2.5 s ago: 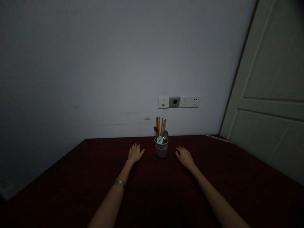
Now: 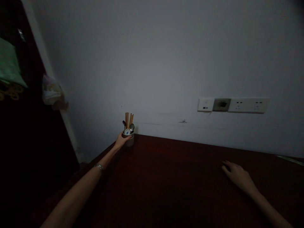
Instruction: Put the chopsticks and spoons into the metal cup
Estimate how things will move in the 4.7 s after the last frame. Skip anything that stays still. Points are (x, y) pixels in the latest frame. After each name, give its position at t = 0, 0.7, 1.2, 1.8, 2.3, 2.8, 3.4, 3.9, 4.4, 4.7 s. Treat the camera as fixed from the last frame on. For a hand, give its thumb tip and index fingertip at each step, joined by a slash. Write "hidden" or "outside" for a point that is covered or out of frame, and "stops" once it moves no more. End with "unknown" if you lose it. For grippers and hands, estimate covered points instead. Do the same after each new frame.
metal cup: (129, 139) (123, 145) stops
short metal spoon: (132, 129) (126, 134) stops
long metal spoon: (124, 124) (118, 130) hidden hidden (118, 130) stops
white ceramic spoon: (127, 132) (121, 138) stops
left hand: (132, 136)/(128, 132) (124, 142)/(121, 138) unknown
right hand: (222, 167)/(222, 163) (223, 167)/(223, 163) (223, 166)/(223, 162) (225, 166)/(223, 163) (226, 166)/(224, 164) (227, 167)/(224, 164) (226, 168)/(224, 163) (226, 168)/(224, 164) (226, 168)/(223, 164) (194, 149)/(192, 143)

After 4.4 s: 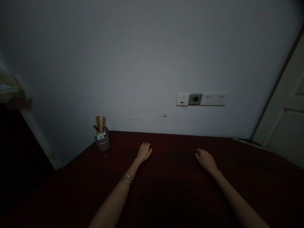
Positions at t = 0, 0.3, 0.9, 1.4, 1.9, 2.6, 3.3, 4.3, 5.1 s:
short metal spoon: (105, 132) (105, 132) (105, 132) (102, 132) (117, 125) (112, 148) stops
long metal spoon: (96, 129) (96, 129) (96, 129) (96, 131) (95, 131) (96, 134) (84, 128) (94, 182) (95, 181)
white ceramic spoon: (100, 136) (100, 136) (100, 136) (100, 136) (100, 136) (100, 136) (100, 136) (98, 139) (109, 117)
left hand: (151, 149)/(151, 145) (143, 138)/(146, 134) (91, 132)/(90, 129) (99, 134)/(101, 134) (97, 133)/(99, 135) (98, 133)/(99, 134) (85, 119)/(87, 120) (107, 170)/(101, 174) (97, 146)/(94, 152)
right hand: (197, 153)/(195, 150) (172, 140)/(171, 135) (111, 134)/(112, 131) (105, 131)/(106, 134) (124, 121)/(123, 123) (113, 141)/(115, 137) (99, 141)/(104, 136) (102, 137)/(103, 136) (113, 112)/(114, 113)

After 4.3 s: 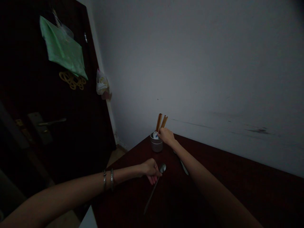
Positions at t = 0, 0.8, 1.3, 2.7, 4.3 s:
white ceramic spoon: (156, 136) (174, 115) (173, 172) stops
left hand: (165, 177)/(159, 178) (157, 145)/(154, 150) (165, 132)/(156, 122) (162, 120)/(161, 121) unknown
right hand: (159, 134)/(159, 134) (179, 110)/(178, 112) (173, 160)/(174, 161) (174, 153)/(174, 155) (184, 136)/(183, 139)

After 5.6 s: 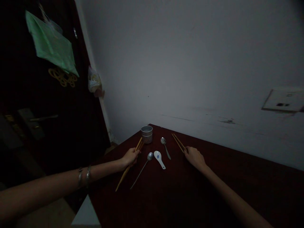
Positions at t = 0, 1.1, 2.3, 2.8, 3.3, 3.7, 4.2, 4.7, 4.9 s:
wooden chopstick: (129, 165) (122, 157) hidden hidden (134, 141) stops
wooden chopstick: (130, 165) (130, 159) (130, 159) (130, 159) (130, 159) (128, 161) (125, 166) (123, 169) (123, 169)
wooden chopstick: (131, 165) (140, 167) stops
wooden chopstick: (182, 149) (184, 166) (180, 169) stops
wooden chopstick: (183, 148) (185, 155) (184, 151) (176, 142) (177, 152) stops
wooden chopstick: (184, 147) (192, 161) (187, 151) (173, 136) (170, 136) (172, 139) (178, 140) (180, 143) (180, 143)
left hand: (139, 150)/(141, 153) (131, 147)/(131, 150) unknown
right hand: (185, 151)/(185, 152) (186, 170)/(184, 168) (187, 150)/(185, 149) (175, 139)/(173, 138) (169, 141)/(171, 140) (183, 148)/(179, 147) (183, 148)/(182, 147) (178, 151)/(179, 151) (176, 161)/(178, 162)

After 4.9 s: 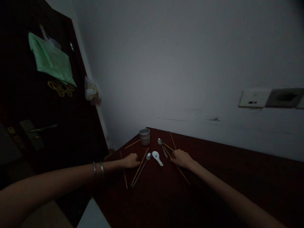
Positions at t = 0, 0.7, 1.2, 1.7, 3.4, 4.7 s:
white ceramic spoon: (157, 158) (157, 158) (157, 158) (157, 158) (167, 136) (167, 137)
wooden chopstick: (140, 167) (141, 167) (134, 172) stops
wooden chopstick: (177, 165) (162, 187) (162, 186) (158, 185) stops
left hand: (139, 163)/(136, 166) (144, 162)/(140, 166) (137, 166)/(134, 170) (148, 147)/(146, 147) (145, 158)/(144, 157) (148, 136)/(143, 123)
right hand: (172, 158)/(174, 159) (162, 177)/(164, 179) (164, 179)/(167, 184) (183, 173)/(187, 179) (168, 138)/(167, 139) (164, 155)/(164, 156)

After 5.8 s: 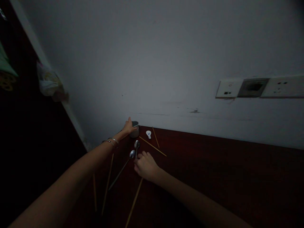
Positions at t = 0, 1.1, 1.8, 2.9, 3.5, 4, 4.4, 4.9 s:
left hand: (137, 128)/(131, 118) (121, 177)/(118, 176) (119, 185)/(118, 182) (188, 155)/(188, 151) (191, 157)/(191, 151) (190, 157)/(189, 151) stops
right hand: (135, 166)/(137, 165) (140, 159)/(139, 160) (150, 155)/(147, 155) (241, 171)/(237, 164) (243, 172)/(239, 165) (244, 173)/(238, 165) stops

